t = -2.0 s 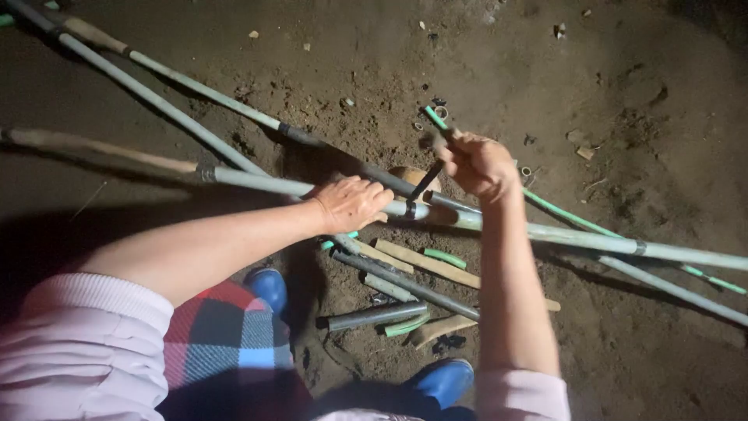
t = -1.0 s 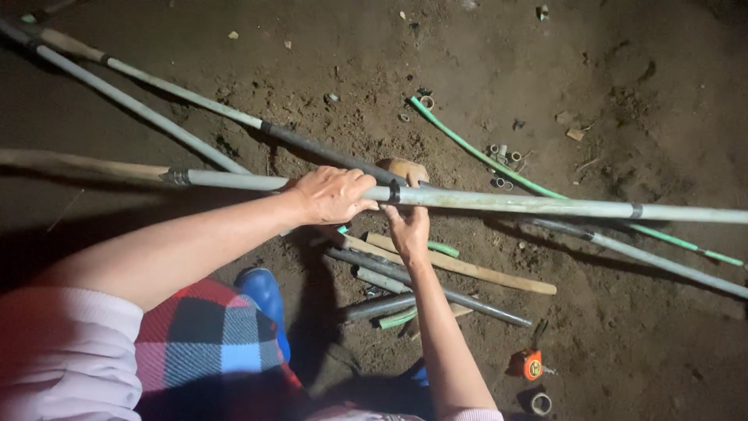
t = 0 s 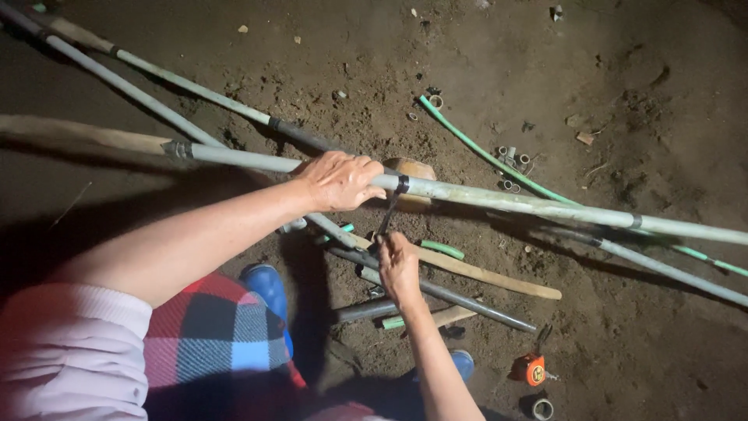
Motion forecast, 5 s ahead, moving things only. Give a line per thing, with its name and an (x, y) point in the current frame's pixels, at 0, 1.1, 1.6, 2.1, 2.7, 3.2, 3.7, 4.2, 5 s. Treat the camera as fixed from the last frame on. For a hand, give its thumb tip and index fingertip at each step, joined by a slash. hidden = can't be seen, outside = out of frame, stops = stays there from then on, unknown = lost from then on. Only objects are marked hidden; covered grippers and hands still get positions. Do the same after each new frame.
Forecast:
black rubber strip: (387, 220) (397, 227) (381, 228) (381, 230) (409, 248) (376, 253) stops
long jointed pipe with tan hose section and grey coupling: (187, 151) (190, 167) (192, 173) (193, 140) (193, 153) (236, 156) (224, 154) (165, 159) (207, 175)
pale grey pipe with elbow end: (590, 215) (563, 247) (591, 222) (591, 214) (562, 191) (582, 197) (590, 188) (604, 196) (648, 248)
left hand: (386, 192)/(372, 177) (369, 226)/(367, 210) (378, 212)/(372, 194) (387, 192)/(380, 174) (368, 188)/(366, 169) (363, 196)/(367, 175) (363, 192)/(365, 170) (371, 202)/(361, 180) (327, 209)/(333, 184)
right hand: (376, 237)/(377, 244) (508, 162)/(508, 168) (386, 209)/(386, 213) (376, 254)/(377, 255) (411, 261)/(410, 247) (336, 339)/(359, 336) (416, 196)/(427, 107) (456, 206)/(465, 203) (504, 205)/(508, 196)

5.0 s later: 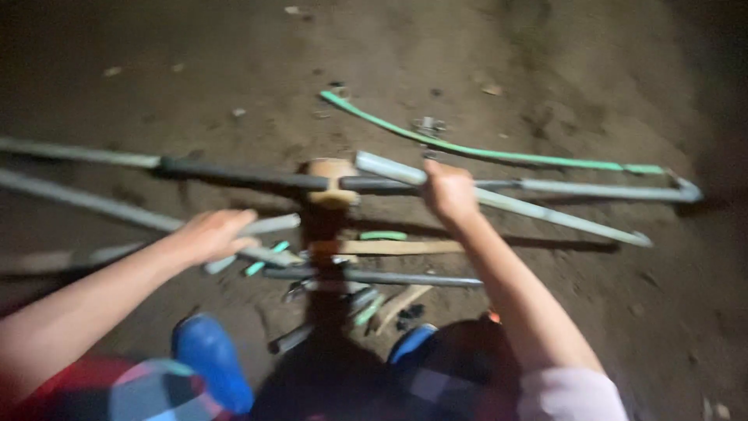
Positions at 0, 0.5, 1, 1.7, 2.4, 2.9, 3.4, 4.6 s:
long jointed pipe with tan hose section and grey coupling: (105, 254) (122, 258) (48, 267) outside (135, 175) (165, 174) (298, 123) (407, 131)
pale grey pipe with elbow end: (508, 203) (462, 203) (436, 236) stops
left hand: (254, 245)/(254, 219) (259, 251)/(256, 232) (278, 241)/(270, 223) (246, 232)/(242, 198) (146, 217)/(119, 165) (172, 189)/(166, 166) (326, 145)/(322, 123) (276, 137)/(269, 119)
right hand: (427, 186)/(427, 177) (361, 183)/(362, 177) (344, 204)/(335, 180) (311, 214)/(338, 212) unknown

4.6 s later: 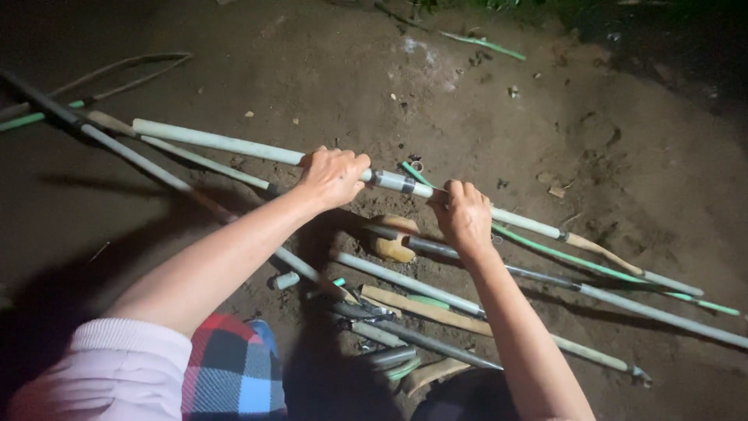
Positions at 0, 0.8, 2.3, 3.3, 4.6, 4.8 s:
long jointed pipe with tan hose section and grey coupling: (473, 207) (474, 219) (467, 228) (473, 231) (466, 247) (463, 252)
left hand: (362, 186)/(361, 171) (373, 203)/(375, 179) (373, 210)/(377, 199) (374, 210)/(370, 204) (359, 190)/(358, 186) (366, 188)/(365, 188)
right hand: (436, 204)/(447, 196) (422, 211)/(428, 199) (419, 217)/(422, 208) (416, 218)/(423, 214) (412, 224)/(423, 193) (407, 229)/(414, 192)

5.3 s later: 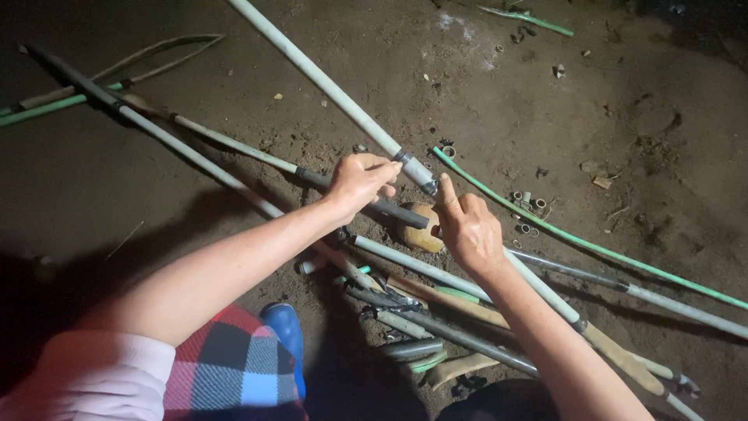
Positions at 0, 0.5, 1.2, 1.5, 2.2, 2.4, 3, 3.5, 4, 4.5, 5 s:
left hand: (396, 168)/(389, 168) (397, 173)/(396, 176) (392, 177)/(394, 177) (404, 174)/(400, 174) (399, 176)/(401, 176) (405, 174)/(401, 175) (395, 178)/(398, 187) (400, 173)/(403, 185) (404, 177)/(403, 188) (407, 176)/(404, 190) (395, 183)/(396, 193)
right hand: (437, 213)/(442, 177) (433, 220)/(441, 181) (450, 203)/(455, 173) (444, 207)/(450, 177) (446, 213)/(447, 183) (447, 211)/(448, 184) (441, 216)/(445, 185) stops

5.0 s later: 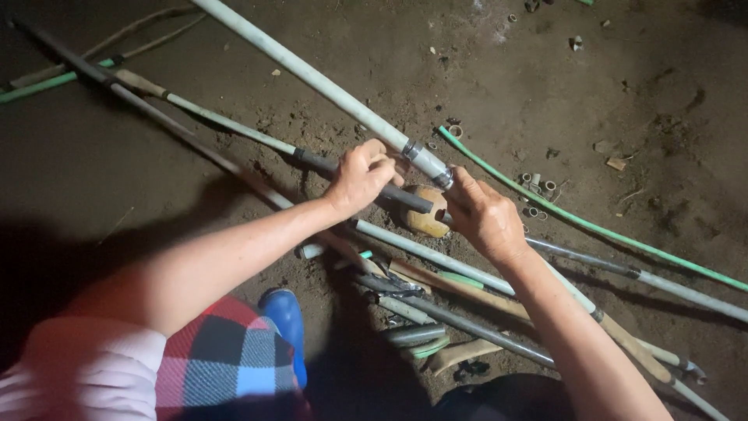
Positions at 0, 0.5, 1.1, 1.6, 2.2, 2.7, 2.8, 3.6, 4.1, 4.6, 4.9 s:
long jointed pipe with tan hose section and grey coupling: (507, 230) (504, 230) (501, 232) (506, 229) (499, 230) (501, 232) (505, 230) (518, 223) (496, 218) (495, 215) (492, 221)
left hand: (395, 165)/(397, 175) (409, 159)/(405, 162) (408, 170)/(409, 170) (412, 166)/(412, 165) (408, 165)/(406, 165) (406, 166)/(406, 163) (402, 162)/(404, 160) (403, 188)/(398, 169) (398, 180)/(398, 166) (404, 184)/(401, 171) (401, 184)/(398, 177)
right hand: (450, 203)/(452, 171) (452, 195)/(457, 167) (446, 200)/(454, 168) (459, 191)/(462, 167) (452, 197)/(453, 169) (454, 197)/(456, 170) (454, 201)/(455, 173) (441, 208)/(463, 180) (408, 191)/(431, 184) (416, 189)/(430, 197) (410, 193)/(432, 189)

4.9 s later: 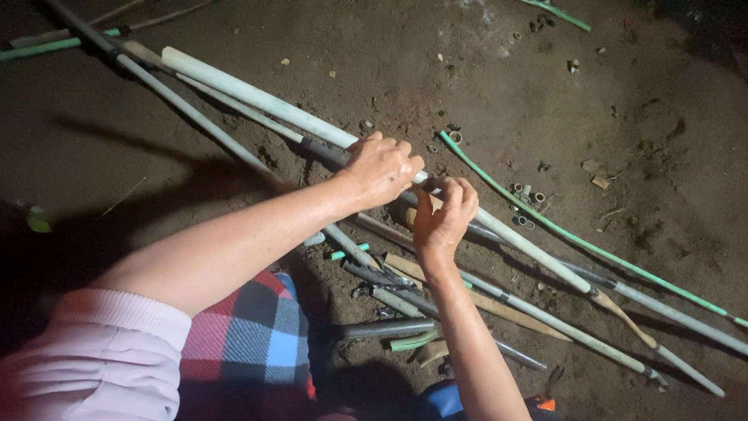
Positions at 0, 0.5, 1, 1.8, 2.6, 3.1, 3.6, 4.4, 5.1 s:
long jointed pipe with tan hose section and grey coupling: (491, 221) (488, 219) (483, 220) (479, 225) (478, 222) (524, 218) (530, 219) (543, 224) (534, 239)
left hand: (408, 181)/(406, 173) (410, 178)/(409, 173) (406, 185)/(407, 174) (398, 188)/(400, 176) (402, 184)/(403, 173) (433, 153)/(436, 141) (446, 143)/(436, 146) (430, 122)/(434, 124) (368, 122)/(374, 123)
right hand: (416, 189)/(438, 187) (424, 191)/(432, 198) (419, 194)/(433, 198) (426, 193)/(430, 184) (413, 209)/(413, 204) (466, 195)/(476, 159) (467, 178)/(484, 143) (472, 196)/(485, 160) (460, 212)/(463, 192)

